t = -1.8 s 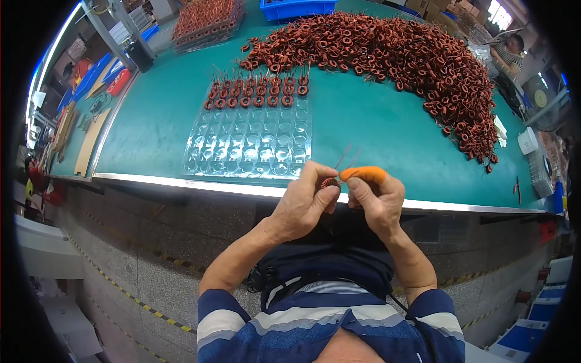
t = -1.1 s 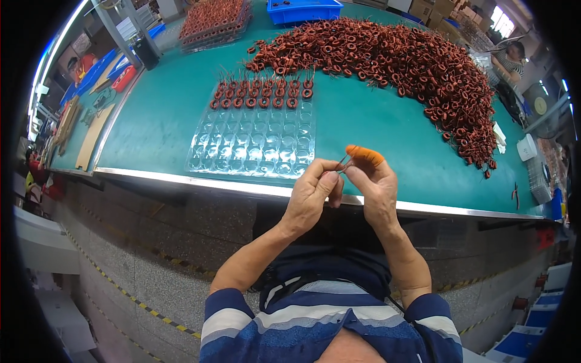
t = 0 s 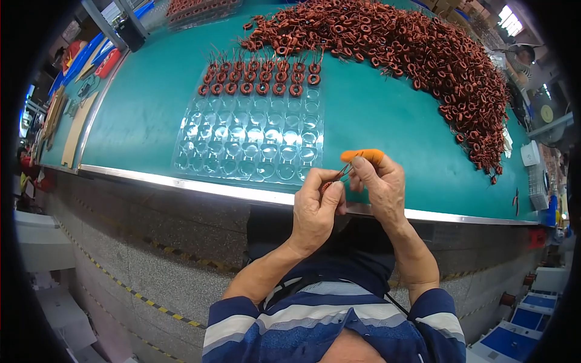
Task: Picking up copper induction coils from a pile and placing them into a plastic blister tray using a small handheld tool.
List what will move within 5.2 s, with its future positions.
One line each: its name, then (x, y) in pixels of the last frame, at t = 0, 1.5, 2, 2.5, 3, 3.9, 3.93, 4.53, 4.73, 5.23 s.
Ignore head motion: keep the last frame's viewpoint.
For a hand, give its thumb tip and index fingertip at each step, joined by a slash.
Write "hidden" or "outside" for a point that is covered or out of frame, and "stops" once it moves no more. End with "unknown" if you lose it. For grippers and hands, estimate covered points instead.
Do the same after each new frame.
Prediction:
copper wire ring coil: (328, 187) (314, 92) stops
copper wire ring coil: hidden hidden hidden (385, 40) (362, 143) (341, 182) (337, 179) (332, 176) (326, 172) (311, 168)
left hand: (340, 184)/(340, 178) (327, 181)/(327, 169) (328, 181)/(330, 172) (325, 176)/(327, 168) (343, 156)/(338, 131) (354, 186)/(346, 162) (350, 182)/(343, 158) (345, 174)/(346, 172) (341, 169)/(340, 168) (319, 169)/(321, 158)
right hand: (353, 163)/(348, 159) (333, 68)/(336, 50) (353, 45)/(359, 42) (382, 38)/(384, 39) (372, 138)/(365, 141) (357, 170)/(353, 163) (359, 171)/(361, 164) (360, 166)/(356, 163) (356, 160)/(348, 160) (365, 148)/(348, 145)

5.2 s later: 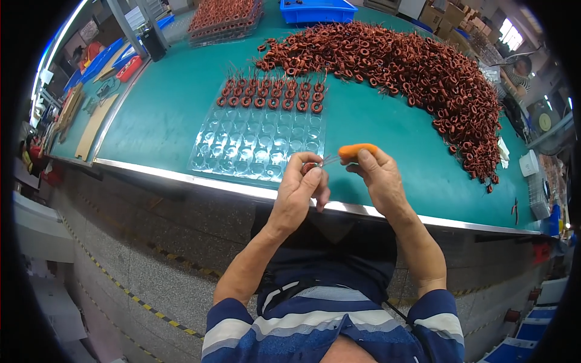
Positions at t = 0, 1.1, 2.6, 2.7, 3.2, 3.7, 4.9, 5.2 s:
copper wire ring coil: (310, 169) (322, 190) (332, 198) (332, 196) (327, 192) (330, 190) (332, 189) (332, 146)
left hand: (317, 168)/(320, 161) (330, 190)/(335, 188) (329, 211)/(332, 192) (327, 211)/(330, 193) (335, 205)/(326, 188) (335, 192)/(337, 178) (342, 195)/(339, 182) (323, 178)/(316, 155)
right hand: (357, 152)/(343, 151) (347, 170)/(341, 172) (343, 186)/(337, 196) (342, 187)/(336, 196) (344, 191)/(344, 192) (345, 184)/(341, 184) (346, 170)/(337, 167) (349, 129)/(342, 129)

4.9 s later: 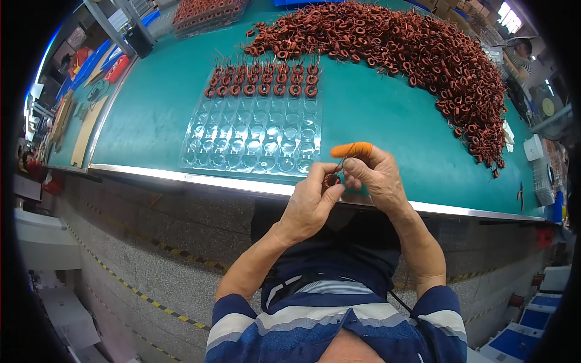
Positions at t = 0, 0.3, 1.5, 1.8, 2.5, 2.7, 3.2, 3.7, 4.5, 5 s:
copper wire ring coil: (331, 181) (330, 134) (309, 104) stops
copper wire ring coil: hidden hidden hidden (377, 41) (332, 140) (334, 153) (337, 171) (325, 163) (322, 156) (321, 169)
left hand: (343, 185)/(339, 171) (321, 167)/(312, 144) (318, 163)/(318, 155) (319, 161)/(319, 154) (324, 141)/(333, 136) (327, 152)/(338, 152) (352, 183)/(347, 160) (337, 164)/(337, 150) (333, 161)/(330, 145) (329, 173)/(333, 167)
right hand: (345, 159)/(336, 155) (348, 114)/(339, 114) (364, 50)/(369, 45) (372, 40)/(377, 38) (345, 162)/(347, 146) (352, 143)/(358, 117) (357, 150)/(347, 148) (355, 154)/(359, 145) (337, 157)/(335, 153) (350, 154)/(347, 147)

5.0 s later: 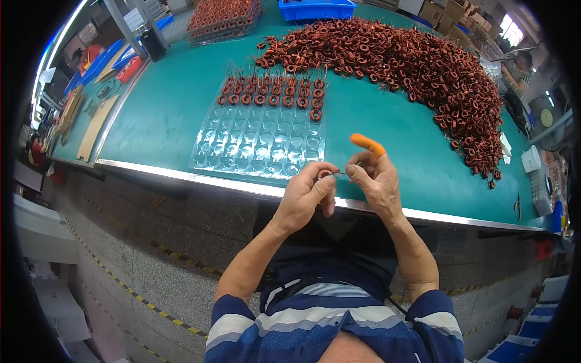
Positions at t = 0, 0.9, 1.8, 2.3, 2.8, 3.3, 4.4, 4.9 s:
copper wire ring coil: (325, 175) (325, 175) (336, 191) (319, 184) (312, 182) (313, 177) (300, 113) (300, 113)
left hand: (333, 178)/(336, 174) (330, 178)/(326, 162) (338, 203)/(337, 185) (327, 185)/(331, 172) (313, 179)/(322, 178) (320, 175)/(322, 169) (308, 154)/(308, 142) (332, 171)/(331, 161)
right hand: (352, 161)/(350, 155) (352, 170)/(343, 180) (350, 176)/(348, 185) (340, 178)/(338, 185) (338, 170)/(335, 159) (327, 171)/(329, 154) (323, 146)/(310, 106) (324, 188)/(321, 148)

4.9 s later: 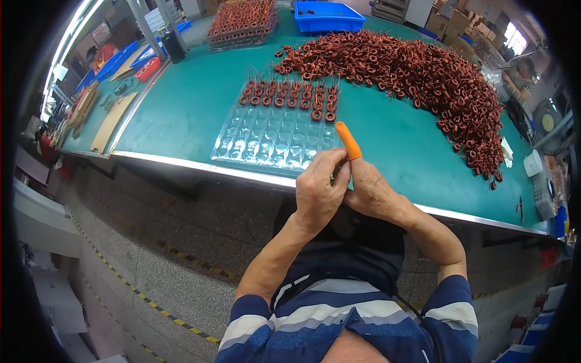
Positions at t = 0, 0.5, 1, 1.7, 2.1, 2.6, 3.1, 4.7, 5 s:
copper wire ring coil: hidden hidden hidden hidden hidden (365, 82) (365, 80) (357, 154) (356, 154)
left hand: (346, 164)/(345, 154) (359, 175)/(361, 173) (377, 187)/(379, 182) (355, 155)/(361, 155) (340, 149)/(343, 147) (343, 165)/(346, 160) (344, 165)/(347, 160) (366, 151)/(367, 151) (363, 155)/(364, 148)
right hand: (337, 180)/(336, 143) (352, 191)/(353, 142) (378, 175)/(370, 166) (386, 165)/(354, 155) (366, 147)/(351, 139) (361, 85)/(371, 84) (370, 85)/(371, 83) (385, 147)/(382, 146) (377, 142)/(373, 141)

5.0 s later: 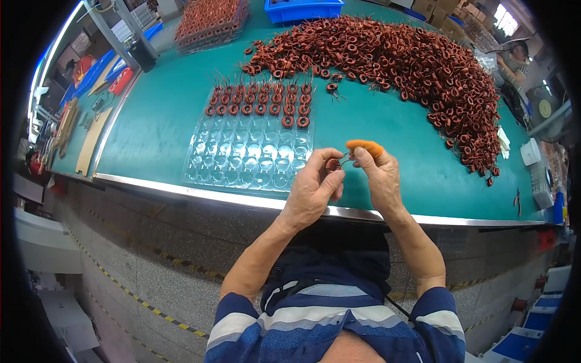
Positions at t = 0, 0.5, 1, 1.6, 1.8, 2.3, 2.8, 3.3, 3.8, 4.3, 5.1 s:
copper wire ring coil: (332, 165) (334, 171) (337, 188) (340, 194) (332, 189) (340, 194) (340, 189) (333, 187) (310, 164) (270, 120) hidden
copper wire ring coil: (331, 88) (331, 88) (331, 88) (331, 88) (331, 88) (331, 88) (331, 88) (331, 88) (331, 88) (331, 86) (346, 106)
left hand: (340, 168)/(341, 158) (342, 176)/(343, 162) (344, 184)/(350, 182) (349, 195)/(347, 186) (342, 188)/(343, 183) (342, 205)/(345, 186) (341, 197)/(344, 184) (338, 183)/(347, 180) (319, 170)/(320, 161) (267, 115)/(265, 112) (287, 131)/(289, 125)
right hand: (356, 151)/(352, 148) (368, 160)/(357, 171) (366, 166)/(362, 171) (369, 176)/(365, 174) (383, 164)/(375, 161) (357, 180)/(354, 192) (359, 183)/(357, 190) (351, 179)/(351, 165) (358, 151)/(351, 152) (332, 101)/(335, 92) (341, 109)/(350, 94)

